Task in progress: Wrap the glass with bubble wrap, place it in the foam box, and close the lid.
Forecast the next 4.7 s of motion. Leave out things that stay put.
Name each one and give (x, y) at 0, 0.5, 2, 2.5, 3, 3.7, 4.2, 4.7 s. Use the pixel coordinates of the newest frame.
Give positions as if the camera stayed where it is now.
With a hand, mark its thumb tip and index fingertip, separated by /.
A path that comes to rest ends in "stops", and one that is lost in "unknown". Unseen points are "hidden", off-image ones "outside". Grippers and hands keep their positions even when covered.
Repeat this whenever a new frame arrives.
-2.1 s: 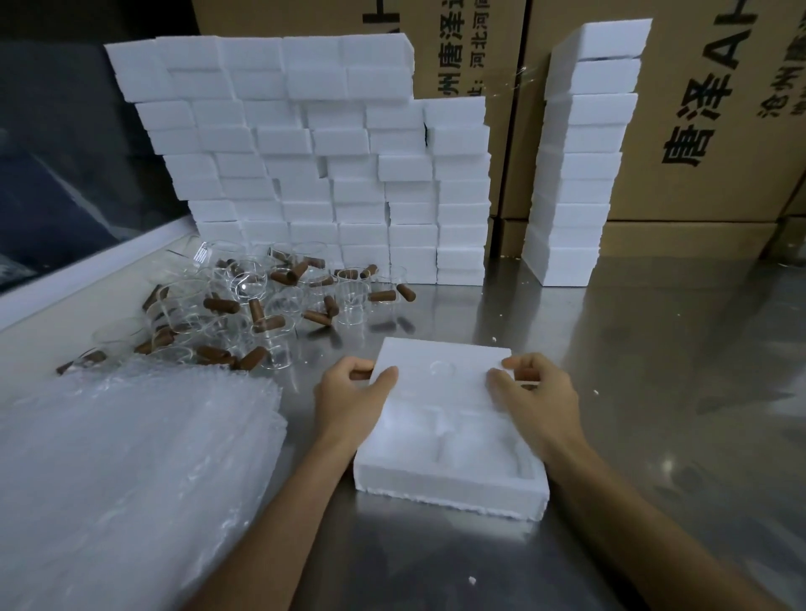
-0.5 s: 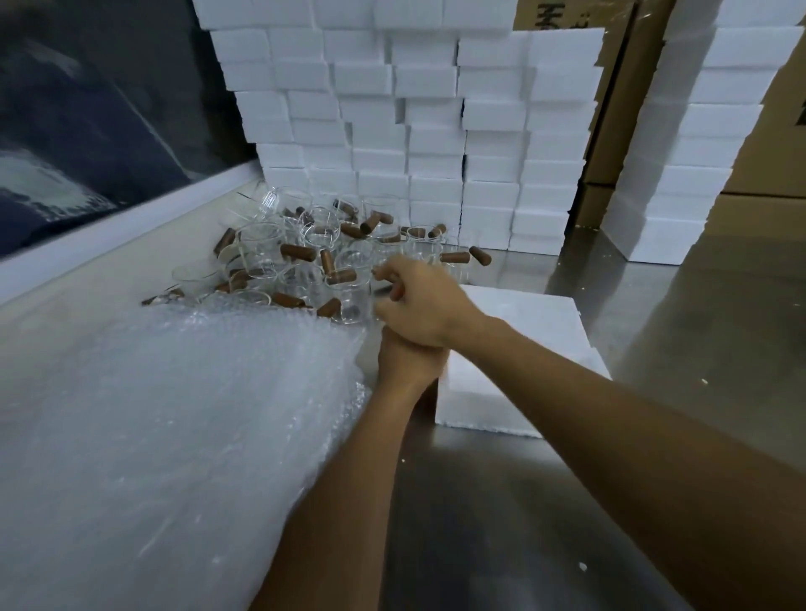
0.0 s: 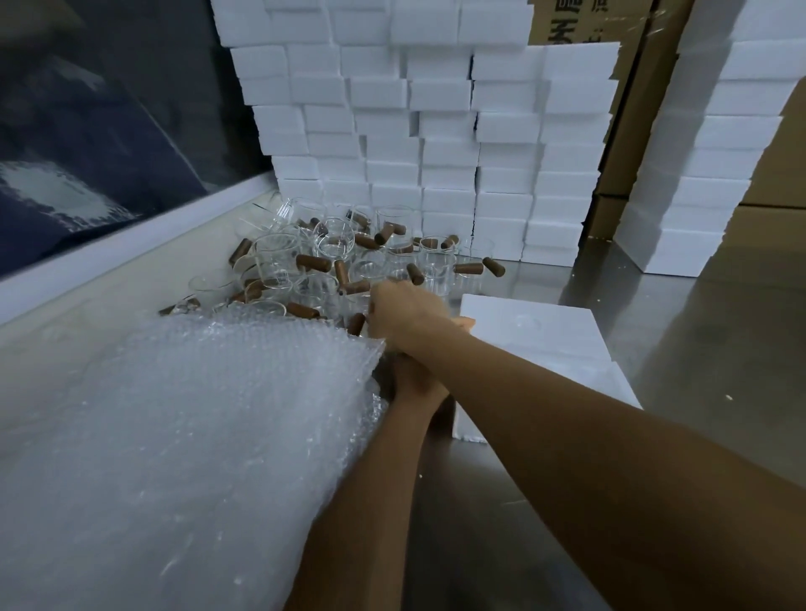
glass cup with wooden handle: (370, 319) (499, 285) (574, 336) (582, 342) (624, 347) (611, 352) (628, 344) (656, 336)
bubble wrap pouch: (208, 435) (208, 435) (208, 435) (208, 435) (208, 435) (208, 435) (335, 330) (360, 346)
right hand: (377, 317)/(376, 316) (516, 308)/(506, 305) (580, 369)/(609, 299) (585, 378)/(610, 306) (615, 389)/(652, 324) (601, 393)/(641, 320) (611, 385)/(655, 320) (629, 372)/(689, 330)

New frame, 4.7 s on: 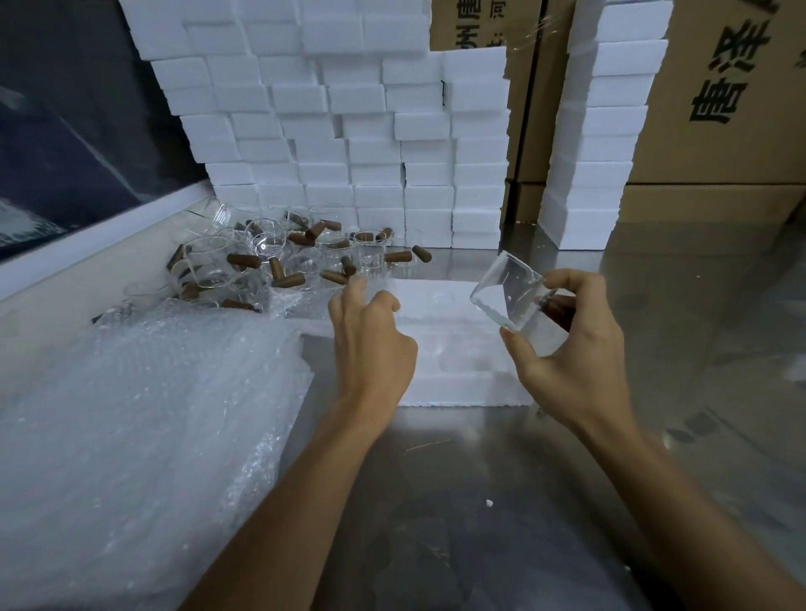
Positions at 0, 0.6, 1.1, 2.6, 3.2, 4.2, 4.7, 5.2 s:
glass cup with wooden handle: (511, 292) (532, 291) (533, 292) (519, 321) (513, 337) (488, 321) (471, 322) (450, 311)
bubble wrap pouch: (283, 330) (294, 333) (339, 294) (441, 271) (442, 270) (525, 341) (532, 353) (491, 320)
left hand: (370, 333)/(388, 302) (387, 322)/(370, 323) (370, 303)/(377, 314) (477, 366)/(525, 273) (500, 372)/(550, 280) (479, 308)/(468, 289) (498, 319)/(495, 337) (467, 283)/(466, 273)
right hand: (504, 327)/(540, 286) (494, 321)/(548, 325) (494, 320)/(541, 322) (518, 292)/(495, 280) (495, 308)/(488, 307) unknown

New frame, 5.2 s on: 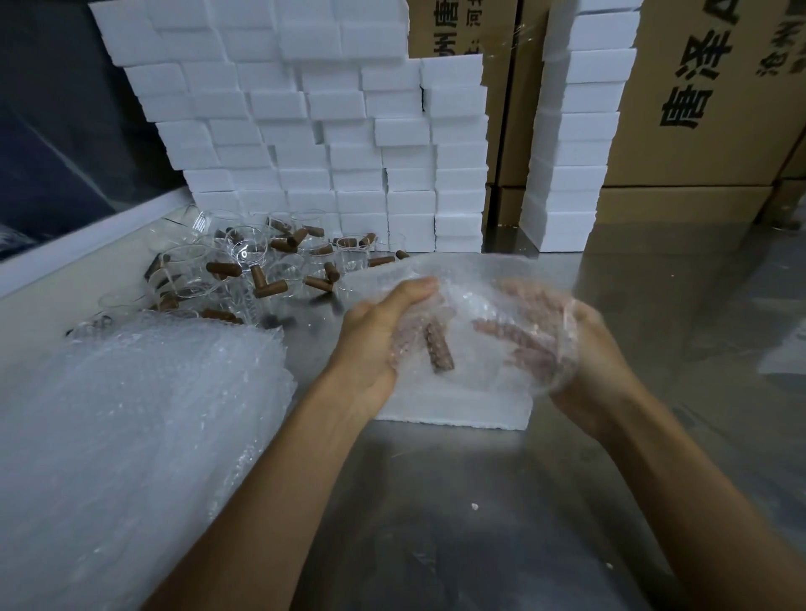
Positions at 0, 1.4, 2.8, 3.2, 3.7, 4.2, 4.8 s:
glass cup with wooden handle: (431, 315) (449, 318) (429, 324) (422, 328) (432, 323) (444, 324) (477, 335)
bubble wrap pouch: (466, 325) (507, 261) (447, 288) (445, 288) (436, 310) (454, 319) (477, 343)
left hand: (446, 287)/(446, 277) (476, 302)/(442, 277) (377, 256)/(387, 261) (374, 258)/(397, 259) (392, 258)/(420, 260) (415, 270)/(432, 267) (483, 314)/(486, 341)
right hand: (516, 314)/(499, 289) (496, 290)/(488, 306) (528, 284)/(521, 333) (500, 299)/(508, 254) (487, 298)/(513, 356) (512, 304)/(533, 345) (530, 288)/(541, 335)

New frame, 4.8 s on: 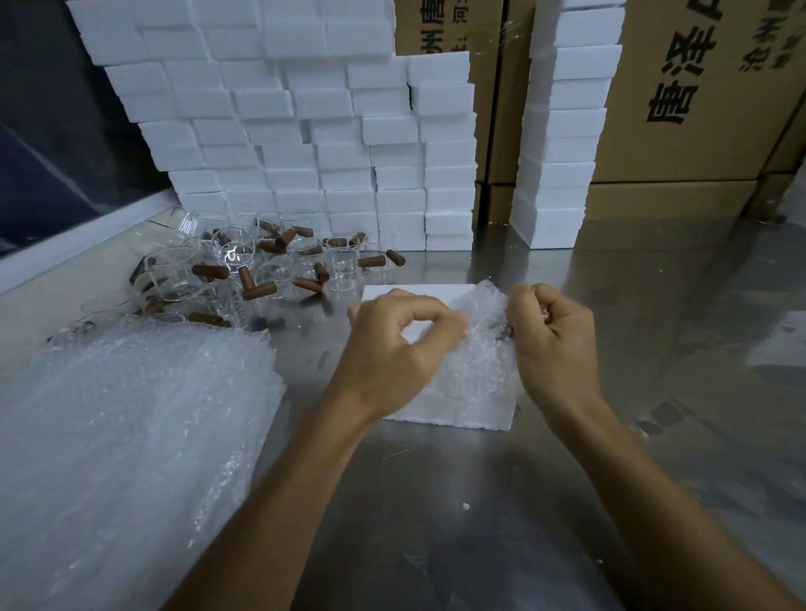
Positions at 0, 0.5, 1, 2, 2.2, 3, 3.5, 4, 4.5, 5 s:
glass cup with wooden handle: (466, 334) (479, 344) (450, 311) (423, 343) (426, 340) (420, 330) (424, 342) (452, 320) (432, 306) (439, 309)
bubble wrap pouch: (466, 343) (479, 361) (460, 311) (423, 340) (427, 334) (432, 326) (434, 341) (458, 320) (439, 306) (447, 309)
left hand: (471, 313)/(475, 340) (507, 378)/(482, 386) (498, 303)/(460, 272) (468, 368)/(433, 300) (462, 370)/(442, 312) (442, 272)/(424, 310) (399, 268)/(447, 324) (440, 319)/(433, 301) (419, 297)/(424, 305) (427, 303)/(422, 304)
right hand: (519, 286)/(530, 333) (512, 284)/(519, 332) (504, 270)/(494, 299) (430, 326)/(391, 354) (428, 329)/(407, 393) (483, 308)/(472, 288) (420, 387)/(439, 318) (472, 336)/(462, 312) (491, 274)/(462, 297) (497, 287)/(475, 306)

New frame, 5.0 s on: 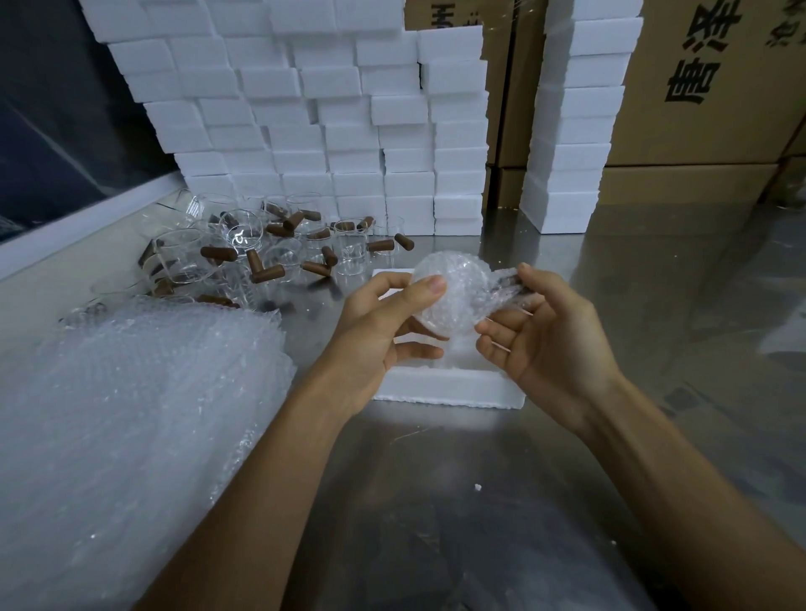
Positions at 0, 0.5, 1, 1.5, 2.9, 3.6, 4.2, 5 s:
glass cup with wooden handle: (452, 291) (451, 278) (442, 281) (445, 284) (405, 334) (413, 335) (417, 340) (416, 341)
bubble wrap pouch: (460, 291) (459, 275) (453, 279) (455, 282) (416, 334) (425, 335) stops
left hand: (440, 284)/(434, 286) (453, 305)/(427, 237) (440, 314)/(420, 238) (437, 317)/(417, 243) (401, 298)/(391, 327) (439, 359)/(415, 302) (436, 352)/(421, 297) (423, 355)/(412, 322)
right hand: (512, 267)/(489, 288) (522, 260)/(489, 260) (510, 273)/(496, 268) (507, 275)/(497, 289) (457, 330)/(449, 316) (474, 330)/(464, 321) (473, 336)/(470, 335) (475, 343)/(473, 329)

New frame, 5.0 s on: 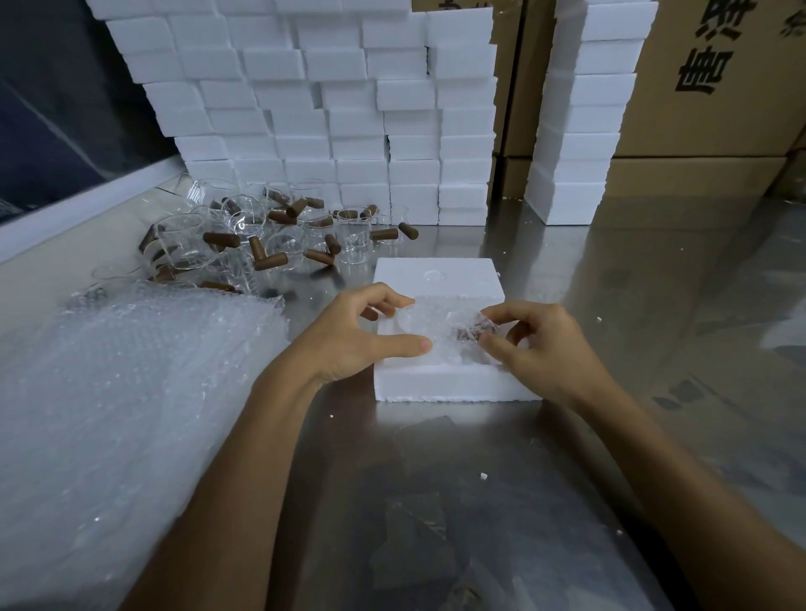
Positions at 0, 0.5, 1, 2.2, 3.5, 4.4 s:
white foam box lid: (437, 278) (437, 278) (437, 278) (464, 293) (462, 319) (463, 318)
left hand: (431, 344)/(418, 311) (429, 340)/(421, 307) (387, 277)/(373, 272) (384, 249)/(365, 299) (390, 292)/(378, 293) (391, 275)/(385, 296)
right hand: (482, 332)/(479, 318) (484, 334)/(481, 320) (498, 300)/(513, 271) (546, 279)/(532, 266) (539, 298)/(526, 294) (510, 399)/(519, 298)

